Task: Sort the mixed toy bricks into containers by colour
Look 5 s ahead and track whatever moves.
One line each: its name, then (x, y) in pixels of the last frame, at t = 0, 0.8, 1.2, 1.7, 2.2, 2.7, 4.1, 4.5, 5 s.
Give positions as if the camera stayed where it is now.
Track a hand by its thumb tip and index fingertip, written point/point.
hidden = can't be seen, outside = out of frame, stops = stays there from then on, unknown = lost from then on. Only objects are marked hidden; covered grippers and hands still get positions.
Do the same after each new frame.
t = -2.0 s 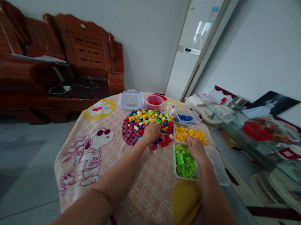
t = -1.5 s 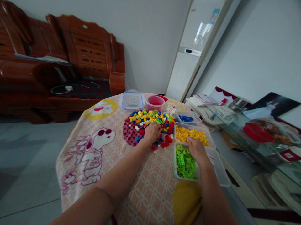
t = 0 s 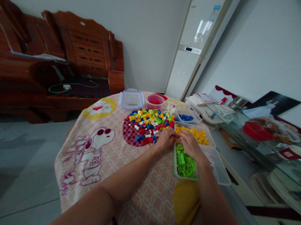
left hand: (172, 137)/(179, 139) (172, 137)/(178, 140) (173, 137)/(178, 139) (146, 117)/(148, 114) (138, 119)/(135, 117) (153, 124)/(151, 120) (175, 134)/(178, 128) (158, 124)/(160, 124) (158, 133)/(161, 132)
right hand: (181, 137)/(176, 137) (181, 137)/(177, 139) (186, 137)/(185, 141) stops

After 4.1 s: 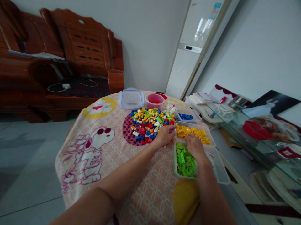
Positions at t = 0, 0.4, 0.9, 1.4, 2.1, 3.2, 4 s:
yellow brick: hidden hidden (160, 132) (171, 130) hidden hidden hidden
left hand: (175, 133)/(178, 127) (157, 124)/(160, 123) (158, 133)/(161, 131) (170, 130)/(171, 129) (159, 123)/(161, 123) (151, 121)/(152, 122) (174, 135)/(179, 131)

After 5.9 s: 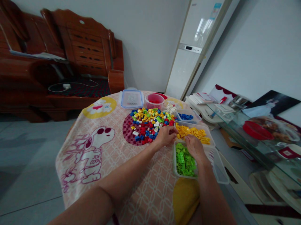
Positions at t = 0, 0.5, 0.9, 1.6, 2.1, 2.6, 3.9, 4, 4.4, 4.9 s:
yellow brick: hidden hidden hidden (153, 121) (180, 132) hidden hidden hidden hidden hidden
left hand: (175, 136)/(178, 133) (146, 123)/(148, 122) (134, 129)/(136, 128) (151, 121)/(151, 121) (177, 137)/(182, 132) (154, 125)/(156, 126) (174, 135)/(178, 132) (174, 135)/(179, 131) (152, 122)/(154, 121) (148, 126)/(148, 125)

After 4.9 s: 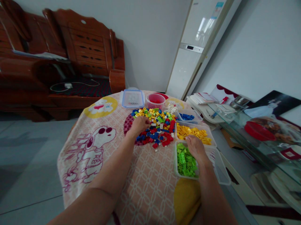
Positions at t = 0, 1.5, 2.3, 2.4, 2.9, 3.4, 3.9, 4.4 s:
large lime green brick: (160, 119) (160, 119) (160, 119) (160, 119) (160, 119) (160, 119) (160, 119) (177, 131)
left hand: (148, 126)/(149, 125) (159, 123)/(161, 123) (155, 127)/(156, 126) (156, 125)/(157, 125) (181, 150)/(183, 150) (162, 127)/(165, 120) (160, 126)/(163, 121) (173, 131)/(176, 130)

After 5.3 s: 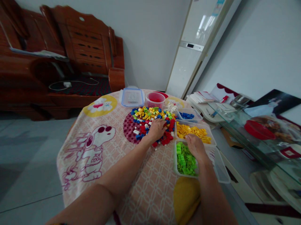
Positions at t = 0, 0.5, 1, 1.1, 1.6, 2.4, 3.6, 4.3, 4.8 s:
small lime green brick: hidden (166, 122) (180, 132) (183, 140) hidden hidden hidden hidden hidden
left hand: (165, 128)/(167, 123) (164, 126)/(166, 122) (177, 131)/(180, 133) (182, 137)/(184, 139) (167, 127)/(172, 123) (163, 131)/(165, 126) (174, 134)/(176, 134) (166, 127)/(167, 126) (171, 135)/(170, 134)

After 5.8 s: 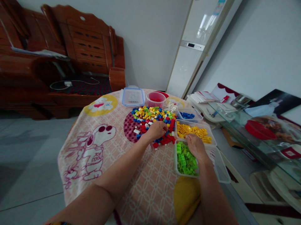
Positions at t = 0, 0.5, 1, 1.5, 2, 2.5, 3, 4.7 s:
left hand: (164, 131)/(167, 132) (171, 136)/(171, 136) (167, 132)/(171, 133) (170, 132)/(172, 132) (165, 129)/(166, 131) (170, 134)/(169, 136) (181, 142)/(183, 142) (161, 132)/(163, 133)

